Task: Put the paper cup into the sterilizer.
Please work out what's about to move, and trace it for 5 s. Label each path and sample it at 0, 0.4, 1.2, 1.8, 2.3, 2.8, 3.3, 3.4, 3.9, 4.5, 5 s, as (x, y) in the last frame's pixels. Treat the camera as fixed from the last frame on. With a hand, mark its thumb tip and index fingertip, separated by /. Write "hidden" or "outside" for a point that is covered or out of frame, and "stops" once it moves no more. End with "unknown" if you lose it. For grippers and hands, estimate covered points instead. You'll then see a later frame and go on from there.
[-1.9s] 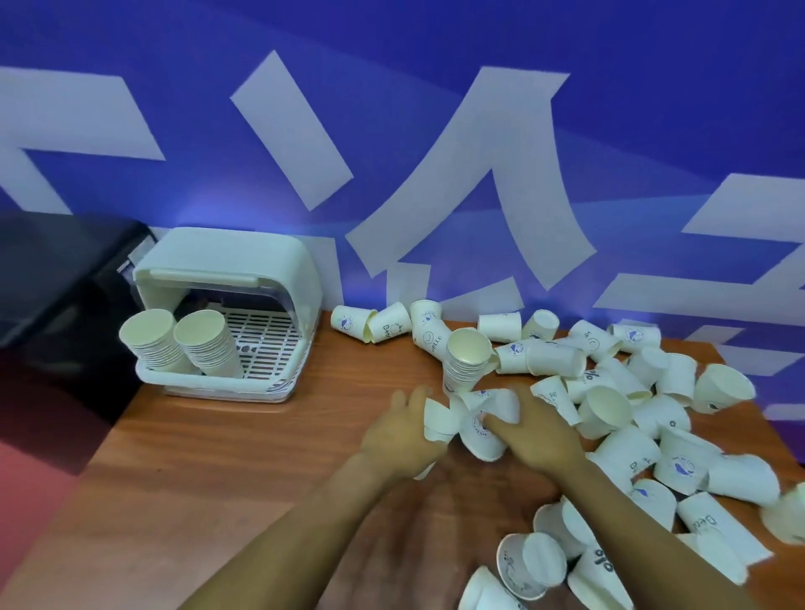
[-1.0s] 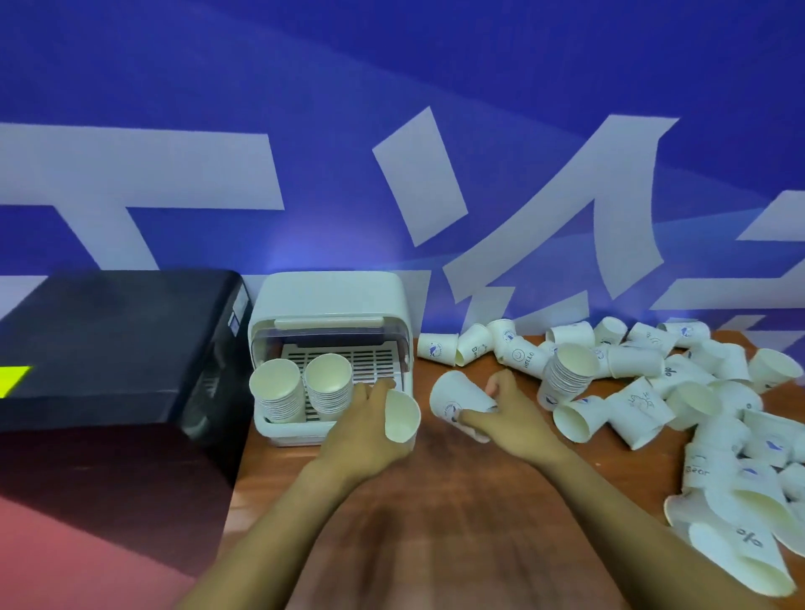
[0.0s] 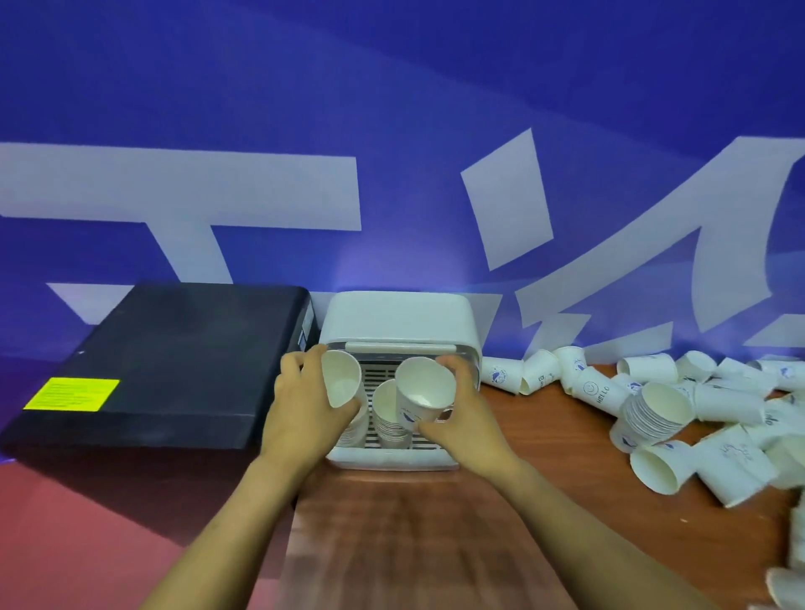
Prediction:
white paper cup: (342, 381) (340, 388) (346, 402) hidden hidden hidden hidden hidden hidden hidden hidden
white paper cup with blue logo: (424, 391) (402, 387) (393, 407) hidden hidden hidden hidden hidden hidden hidden hidden
stack of paper cups: (353, 428) (353, 428) (353, 428) (352, 403) (378, 376) stops
stack of paper cups: (391, 415) (391, 415) (391, 415) (399, 412) (426, 380) stops
left hand: (357, 397)/(329, 343) (359, 395)/(327, 349) (364, 434)/(327, 370) (368, 427)/(339, 389) (398, 377)/(366, 356) (403, 400)/(367, 372) (413, 449)/(402, 422) (429, 458)/(419, 428) (542, 436)/(521, 399) (529, 382)/(528, 353) (514, 377)/(515, 354)
right hand: (412, 426)/(431, 367) (386, 405)/(417, 360) (397, 439)/(418, 399) (385, 438)/(408, 400) (406, 388)/(427, 366) (410, 394)/(427, 388) (464, 468)/(466, 462) (479, 472)/(481, 466) (565, 444)/(568, 428) (549, 374)/(563, 364) (533, 357)/(530, 376)

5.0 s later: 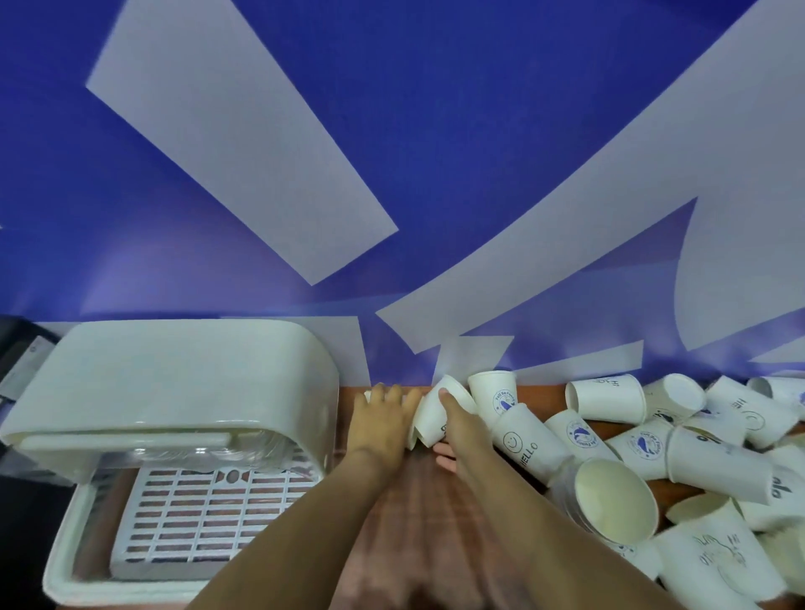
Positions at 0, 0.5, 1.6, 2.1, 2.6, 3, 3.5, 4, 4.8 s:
white paper cup with blue logo: (390, 413) (428, 490) (91, 574) (137, 509) (155, 518) (133, 529) (107, 527) stops
white paper cup with black print: (441, 410) (450, 446) (220, 606) (203, 518) (197, 524) (182, 533) (175, 533) stops
left hand: (406, 422)/(413, 385) (442, 503)/(425, 448) outside/(28, 550) (101, 559)/(83, 487) (131, 576)/(113, 495) (100, 592)/(94, 488) outside/(133, 577) outside outside
right hand: (438, 390)/(438, 412) (440, 426)/(461, 436) outside/(209, 567) (139, 580)/(206, 482) (132, 583)/(195, 498) outside/(204, 495) outside/(301, 604) outside outside

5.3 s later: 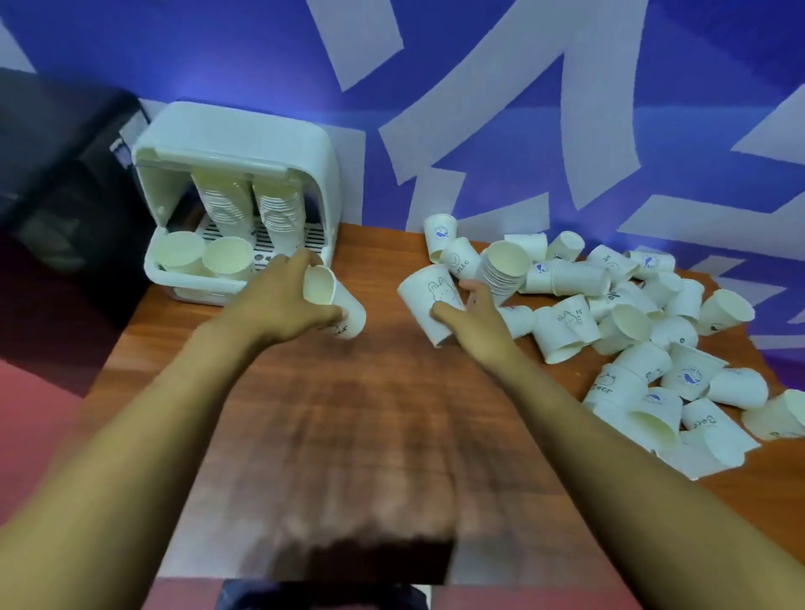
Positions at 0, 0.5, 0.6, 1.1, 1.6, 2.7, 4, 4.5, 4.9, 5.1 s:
white paper cup with black lettering: (335, 302) (198, 257) (194, 258) (135, 207) (173, 233) (172, 251) stops
white paper cup with rabbit drawing: (431, 302) (276, 261) (262, 249) (235, 223) (228, 239) (225, 259) stops
white paper cup with blue logo: (516, 321) (516, 321) (516, 321) (516, 321) (516, 321) (516, 321) (505, 327) (485, 324) (433, 318) (390, 306)
white paper cup with black print: (556, 335) (556, 335) (556, 335) (556, 335) (556, 335) (556, 335) (544, 332) (548, 328) (495, 328) (454, 316)
left hand: (344, 317)/(322, 266) (212, 258)/(205, 208) (206, 257)/(200, 213) (144, 216)/(136, 166) (177, 242)/(173, 201) (313, 287)/(320, 266) (506, 343)/(494, 307) (498, 336)/(472, 297) (450, 318)/(429, 283) (405, 299)/(391, 269)
right hand: (431, 309)/(459, 280) (257, 267)/(307, 226) (240, 248)/(291, 224) (220, 239)/(258, 199) (205, 254)/(247, 215) (358, 303)/(363, 290) (543, 335)/(565, 325) (551, 333)/(567, 298) (493, 335)/(511, 302) (449, 313)/(466, 281)

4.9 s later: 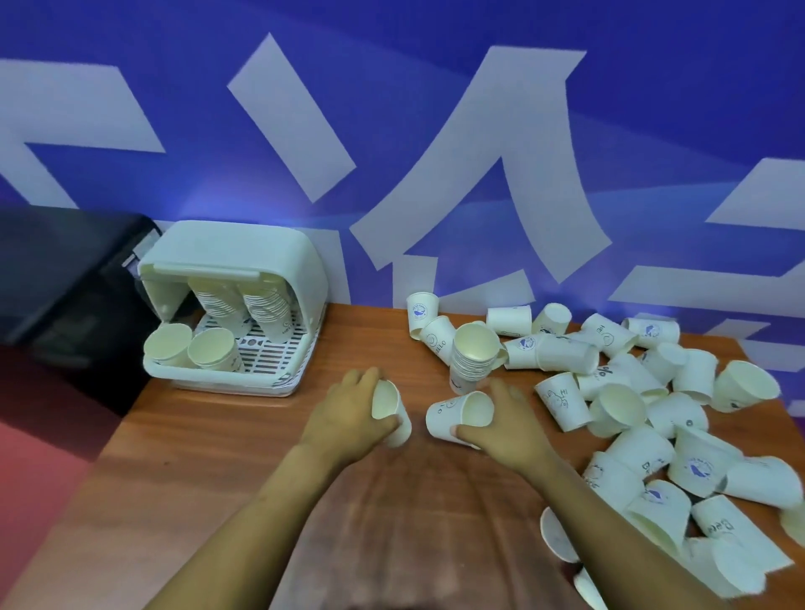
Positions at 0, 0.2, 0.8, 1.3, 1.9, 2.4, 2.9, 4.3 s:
white paper cup with blue logo: (390, 411) (340, 401) (187, 380) (130, 325) (143, 315) (171, 330) (171, 338) (168, 341)
white paper cup with black print: (459, 419) (416, 408) (273, 395) (229, 357) (202, 329) (212, 337) (217, 347) (218, 350)
left hand: (400, 414)/(385, 376) (350, 399)/(344, 366) (194, 373)/(207, 340) (134, 327)/(144, 295) (144, 321)/(149, 287) (172, 335)/(175, 303) (177, 342)/(179, 304) (401, 304)/(394, 287)
right hand: (450, 430)/(475, 391) (400, 409)/(424, 372) (242, 373)/(276, 345) (188, 346)/(224, 312) (165, 328)/(194, 289) (178, 334)/(206, 297) (182, 351)/(212, 311) (441, 297)/(451, 287)

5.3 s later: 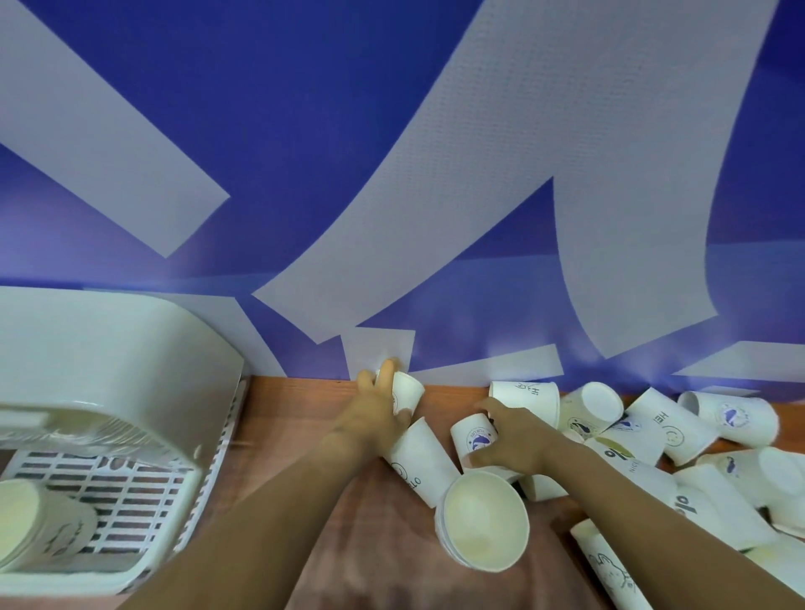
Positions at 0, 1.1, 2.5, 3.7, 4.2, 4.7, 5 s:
white paper cup with blue logo: (405, 395) (246, 507) outside outside outside stops
white paper cup with blue logo: (479, 443) (385, 449) outside (3, 521) stops
left hand: (406, 407)/(397, 363) (235, 587)/(230, 443) outside outside outside outside/(217, 562) (369, 597)/(371, 498)
right hand: (461, 459)/(472, 406) (369, 524)/(386, 400) outside outside outside outside (542, 597)/(524, 571)

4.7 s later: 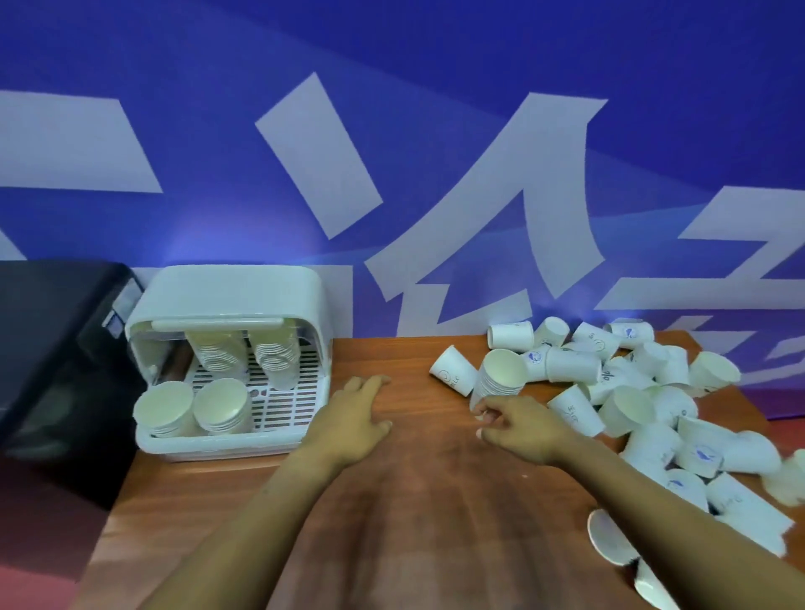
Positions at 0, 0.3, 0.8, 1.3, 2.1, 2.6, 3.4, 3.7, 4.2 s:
white paper cup with HELLO print: (455, 370) (455, 370) (455, 370) (460, 368) (456, 348) (453, 345) (217, 349) (129, 373) (138, 385)
white paper cup with small black print: (511, 336) (511, 336) (511, 336) (509, 336) (513, 323) (530, 305) (354, 331) (260, 365) (215, 384)
left hand: (393, 419)/(391, 374) (464, 387)/(453, 350) (466, 372)/(465, 334) (443, 369)/(455, 340) (457, 361)/(441, 323) (463, 355)/(445, 301) (227, 357)/(222, 286) (136, 381)/(132, 316) (148, 393)/(143, 342)
right hand: (475, 431)/(471, 414) (543, 368)/(533, 362) (543, 338)/(537, 316) (522, 341)/(515, 314) (524, 337)/(518, 303) (536, 323)/(542, 272) (342, 355)/(340, 283) (234, 387)/(241, 322) (189, 397)/(201, 339)

